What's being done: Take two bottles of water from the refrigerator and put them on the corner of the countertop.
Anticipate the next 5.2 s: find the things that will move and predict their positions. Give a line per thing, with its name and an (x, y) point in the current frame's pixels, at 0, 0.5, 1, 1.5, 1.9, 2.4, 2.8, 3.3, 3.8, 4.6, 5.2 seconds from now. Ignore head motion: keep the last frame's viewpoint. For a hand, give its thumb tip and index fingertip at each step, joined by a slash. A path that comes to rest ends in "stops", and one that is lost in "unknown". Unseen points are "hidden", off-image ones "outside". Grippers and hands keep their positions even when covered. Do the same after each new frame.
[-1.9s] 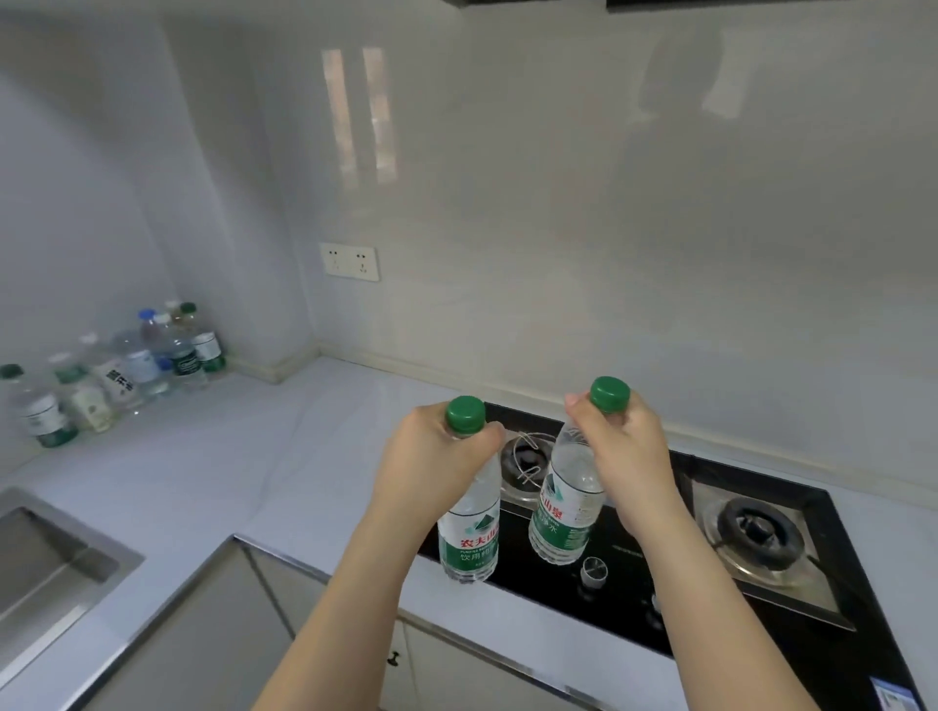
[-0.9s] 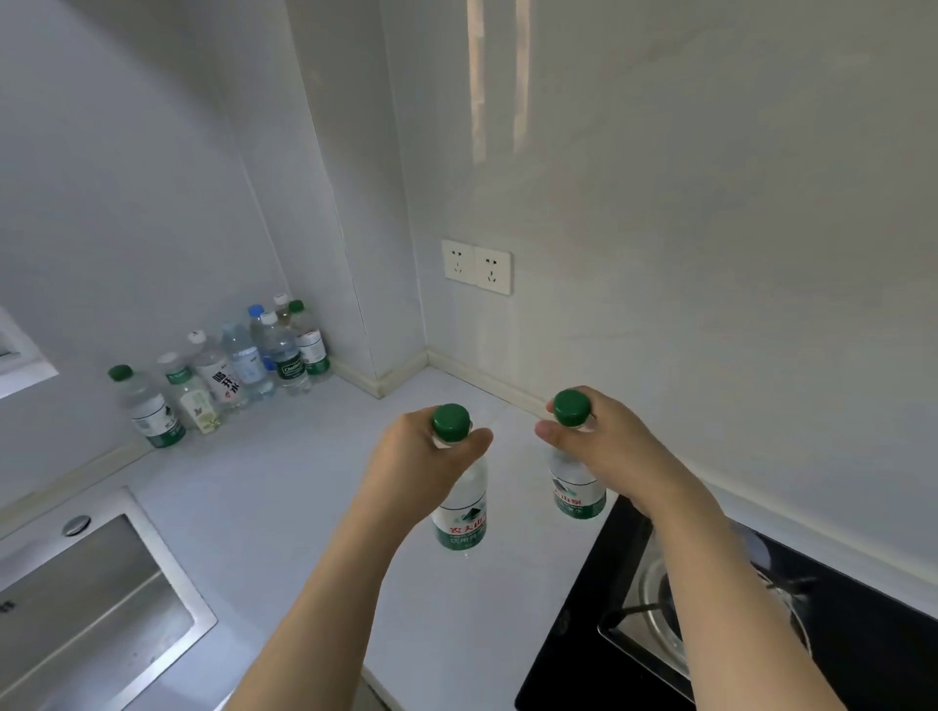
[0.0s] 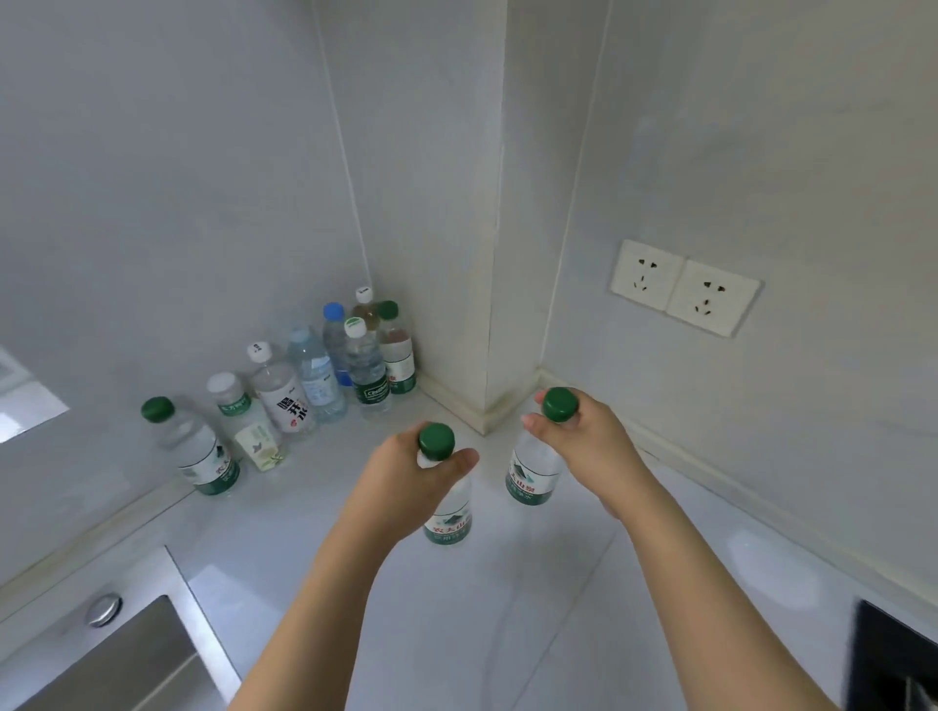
green-capped water bottle with white and green label: (446, 494) (305, 443) (292, 429) (305, 426) (303, 422) (305, 422) (300, 420) (300, 420) hidden hidden hidden
green-capped water bottle with white and green label: (539, 454) (359, 398) (322, 387) (319, 388) (327, 388) (332, 393) (332, 393) (332, 393) hidden hidden hidden
left hand: (473, 447)/(453, 447) (317, 402)/(305, 399) (303, 396)/(288, 394) (320, 440)/(296, 438) (319, 438)/(301, 440) (320, 449)/(296, 451) (381, 459)/(359, 441) (655, 529)/(649, 480) outside unknown
right hand: (523, 415)/(532, 409) (336, 375)/(342, 369) (300, 365)/(319, 357) (297, 367)/(318, 363) (318, 398)/(324, 399) (340, 419)/(359, 408) (437, 454)/(452, 427) (744, 612)/(769, 565) unknown

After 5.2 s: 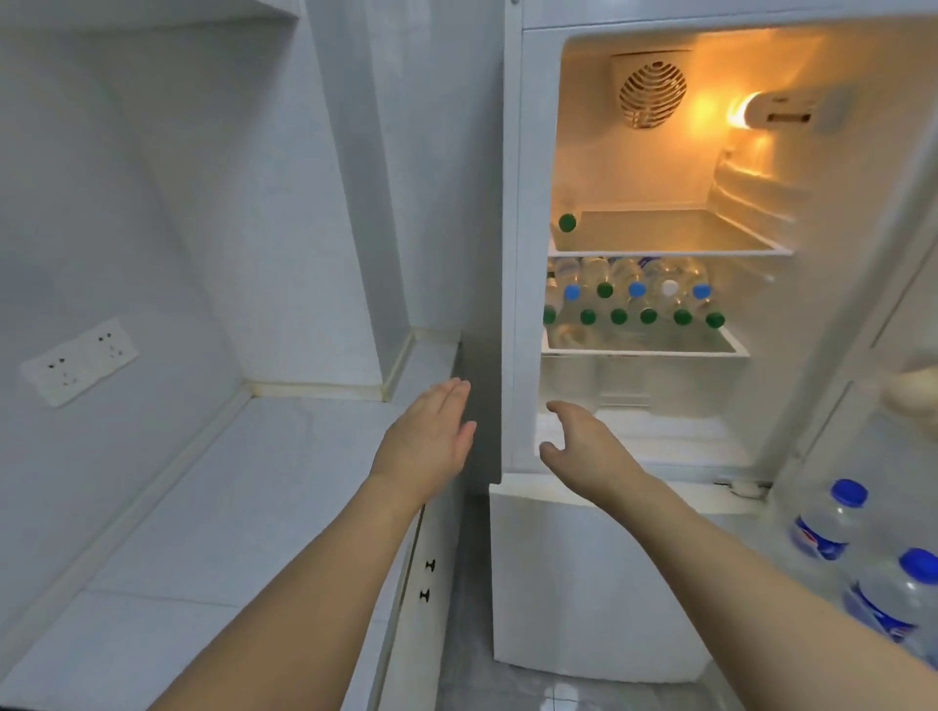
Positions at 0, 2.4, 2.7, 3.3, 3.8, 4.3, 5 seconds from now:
unlabeled green-capped water bottle: (566, 216) hidden (637, 269) (612, 302) (617, 305) (616, 295) (601, 306)
white-capped Aquafina bottle with blue label: (661, 277) (661, 277) (661, 277) (671, 283) (691, 286) (696, 277) (683, 285)
right hand: (544, 440)/(548, 398) (696, 257)/(705, 249) (675, 282)/(684, 278) (663, 281)/(662, 287) (701, 299)/(702, 309) (711, 258)/(719, 267) (693, 255)/(695, 258)

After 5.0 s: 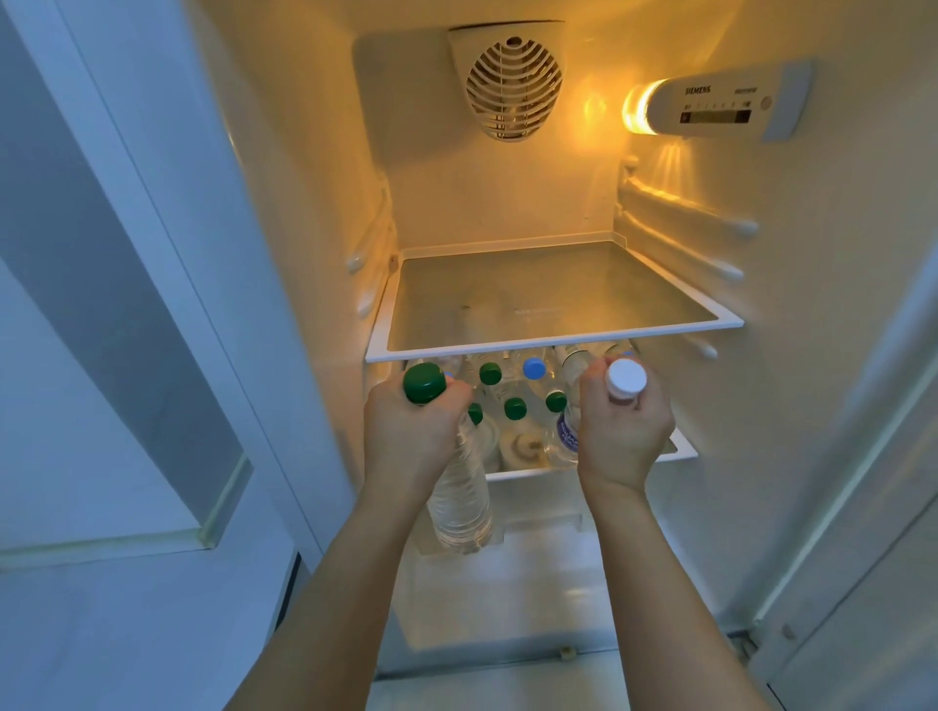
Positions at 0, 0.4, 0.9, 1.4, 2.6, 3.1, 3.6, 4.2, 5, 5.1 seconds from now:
unlabeled green-capped water bottle: (453, 469) (396, 601) outside hidden hidden hidden hidden hidden hidden hidden
white-capped Aquafina bottle with blue label: (589, 418) (552, 520) outside hidden hidden hidden hidden hidden hidden hidden
left hand: (460, 389)/(453, 405) (424, 465)/(396, 513) outside unknown
right hand: (599, 360)/(603, 362) (537, 405)/(558, 435) outside unknown

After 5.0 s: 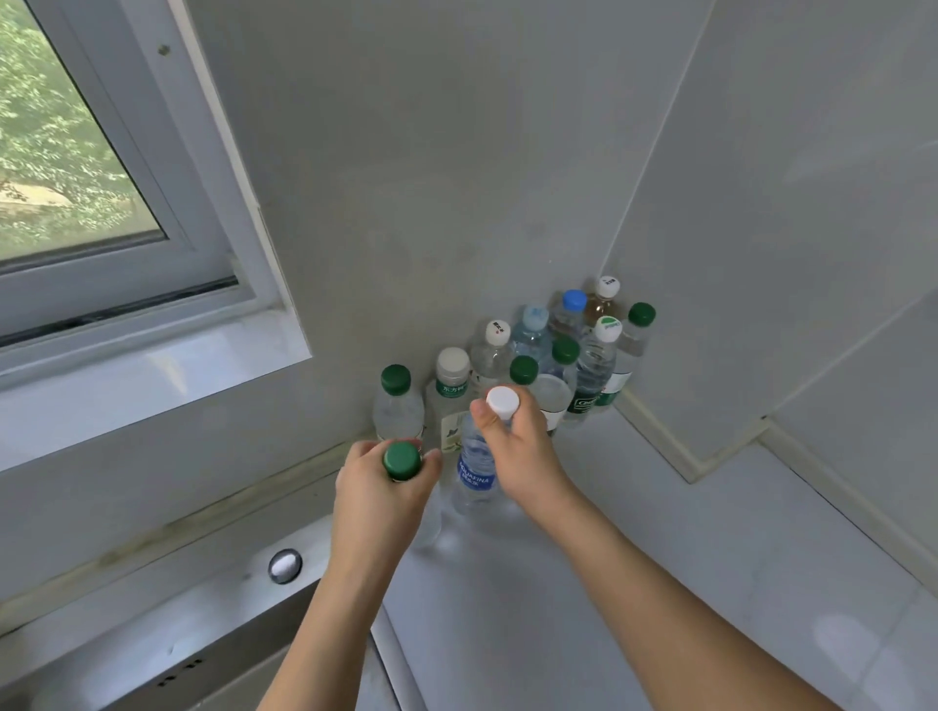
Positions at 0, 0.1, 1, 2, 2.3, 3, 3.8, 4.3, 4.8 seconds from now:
unlabeled green-capped water bottle: (416, 501) (415, 496) (420, 465) (423, 468) (423, 468) hidden hidden hidden hidden
white-capped Aquafina bottle with blue label: (481, 453) (467, 447) (465, 435) (471, 433) (471, 433) hidden hidden hidden hidden
left hand: (437, 448)/(432, 451) (442, 449)/(432, 446) (445, 499)/(423, 482) (454, 533)/(398, 510) (591, 603)/(558, 546) outside unknown
right hand: (467, 395)/(483, 397) (455, 399)/(468, 398) (451, 412)/(461, 396) (520, 491)/(539, 455) (660, 594)/(682, 537) outside unknown

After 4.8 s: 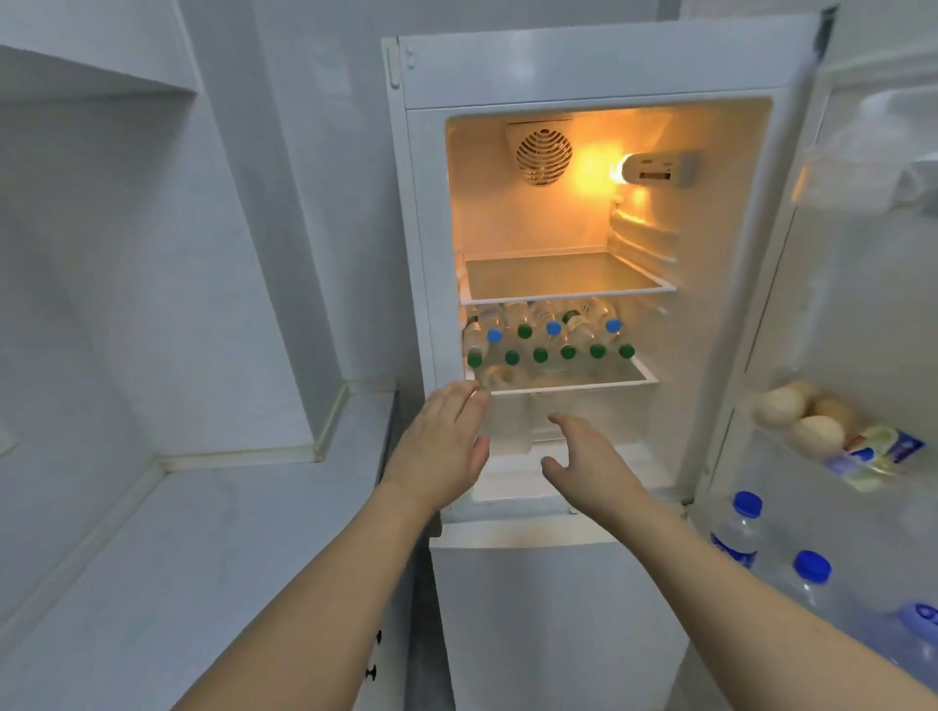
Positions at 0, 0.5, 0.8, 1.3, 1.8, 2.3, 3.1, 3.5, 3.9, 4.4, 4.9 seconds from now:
blue-capped water bottle with blue label: (492, 324) (492, 324) (492, 324) (488, 333) (493, 330) (510, 343) (534, 363) (525, 367) (465, 437) (253, 636) outside
blue-capped water bottle with blue label: (547, 318) (547, 318) (547, 318) (548, 328) (569, 323) (592, 334) (607, 379) (590, 385) (537, 425) (371, 557) outside
left hand: (480, 434)/(482, 394) (522, 336)/(520, 342) (505, 336)/(511, 341) (495, 325)/(498, 343) (496, 338)/(500, 357) (496, 317)/(499, 334) (513, 311)/(502, 319) (508, 319)/(500, 332) (454, 383)/(446, 397) (229, 548)/(225, 569) outside
right hand: (546, 455)/(551, 411) (580, 343)/(583, 326) (570, 327)/(564, 332) (546, 321)/(544, 329) (576, 323)/(583, 336) (605, 301)/(614, 306) (609, 332)/(617, 338) (581, 336)/(590, 337) (517, 369)/(523, 364) (340, 481)/(333, 475) (34, 707)/(16, 707)

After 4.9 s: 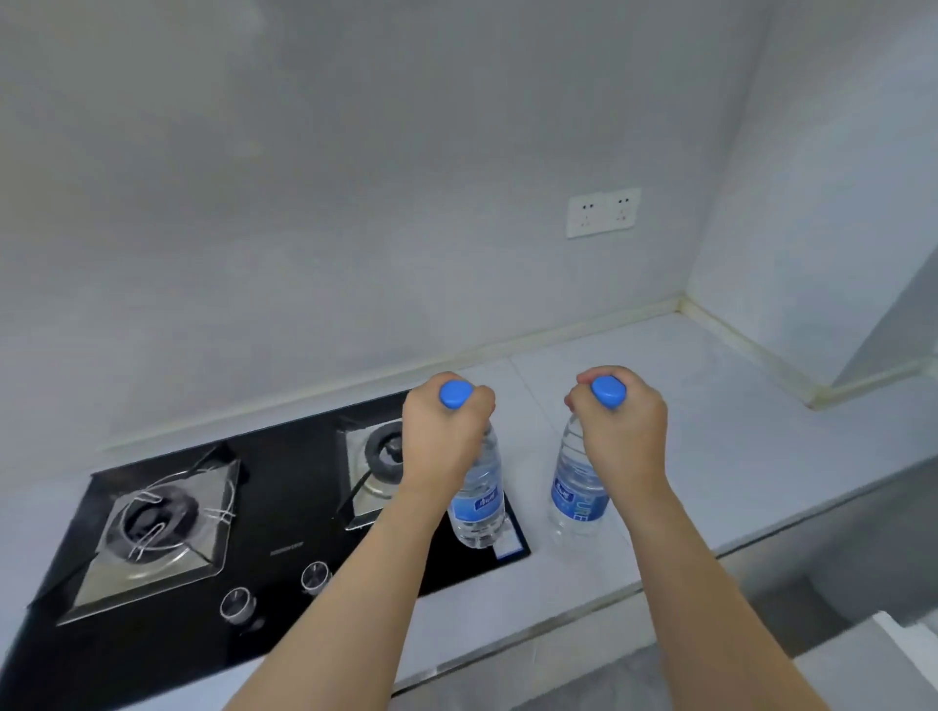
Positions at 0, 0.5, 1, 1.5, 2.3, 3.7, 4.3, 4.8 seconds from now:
blue-capped water bottle with blue label: (473, 474) (209, 539) outside outside outside outside outside outside
blue-capped water bottle with blue label: (585, 466) (329, 491) (20, 589) outside outside outside outside outside
left hand: (482, 398)/(470, 411) (197, 448)/(207, 462) outside outside outside outside outside outside
right hand: (578, 394)/(575, 386) (314, 408)/(305, 405) outside outside outside outside outside outside

